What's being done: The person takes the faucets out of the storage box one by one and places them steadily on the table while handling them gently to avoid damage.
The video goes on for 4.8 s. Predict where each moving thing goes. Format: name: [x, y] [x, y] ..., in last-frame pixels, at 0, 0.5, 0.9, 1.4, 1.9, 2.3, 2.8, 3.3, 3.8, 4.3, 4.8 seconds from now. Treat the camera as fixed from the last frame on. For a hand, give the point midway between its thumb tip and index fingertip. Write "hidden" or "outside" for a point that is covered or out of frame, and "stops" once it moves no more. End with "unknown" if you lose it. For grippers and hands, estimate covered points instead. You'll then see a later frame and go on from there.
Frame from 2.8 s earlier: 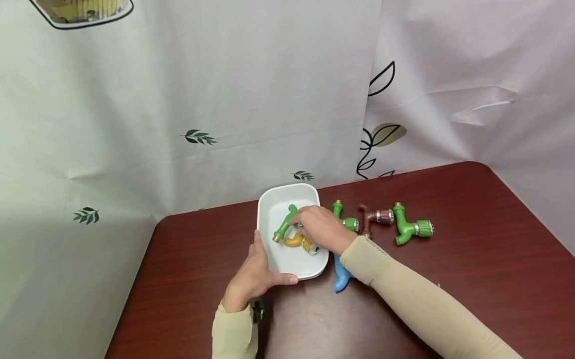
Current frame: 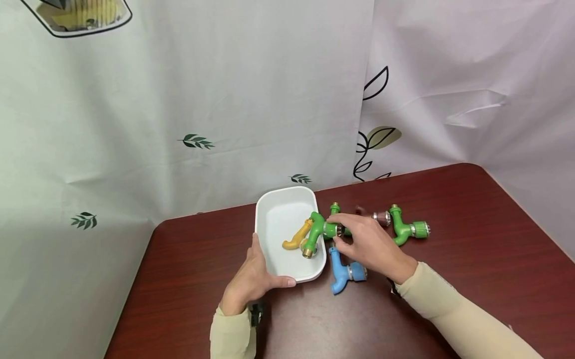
green faucet: [319, 227] [326, 230] [336, 231] [350, 236] [362, 242] [371, 246] [381, 248] [385, 251] [385, 254] stops
right hand: [328, 232] [337, 234] [349, 237] [364, 241] [378, 246] [387, 250] [396, 255] [399, 258] [399, 261] stops

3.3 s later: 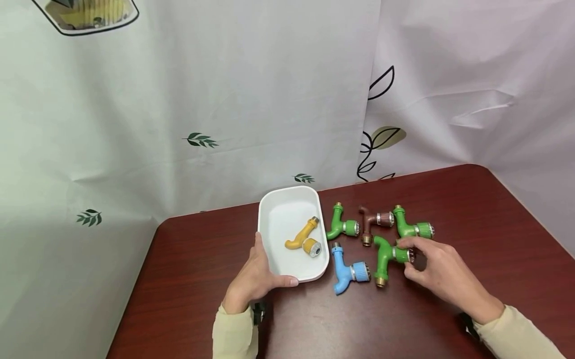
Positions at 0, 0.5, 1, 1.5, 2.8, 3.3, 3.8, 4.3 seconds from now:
right hand: [403, 259] [403, 262] [401, 264] [401, 266] [395, 259] [383, 252] [363, 250] [346, 250]

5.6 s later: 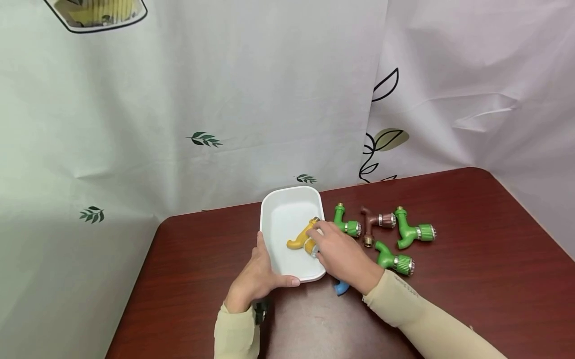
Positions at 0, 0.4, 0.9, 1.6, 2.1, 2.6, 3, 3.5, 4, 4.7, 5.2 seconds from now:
yellow faucet: [305, 237] [304, 238] [305, 238] [305, 238] [303, 241] [299, 239] [297, 240] [300, 242] [311, 250] [332, 255] [352, 257]
right hand: [309, 246] [305, 246] [304, 253] [304, 257] [302, 255] [303, 252] [305, 254] [303, 257] [322, 258] [343, 264] [367, 268]

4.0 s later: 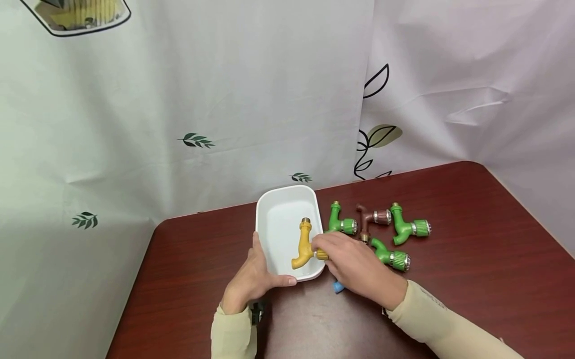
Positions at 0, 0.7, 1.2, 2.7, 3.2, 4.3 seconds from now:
yellow faucet: [306, 249] [327, 253] [347, 255] [414, 268] [428, 272] [426, 279]
right hand: [317, 257] [338, 262] [362, 266] [429, 281] [446, 293] [444, 292]

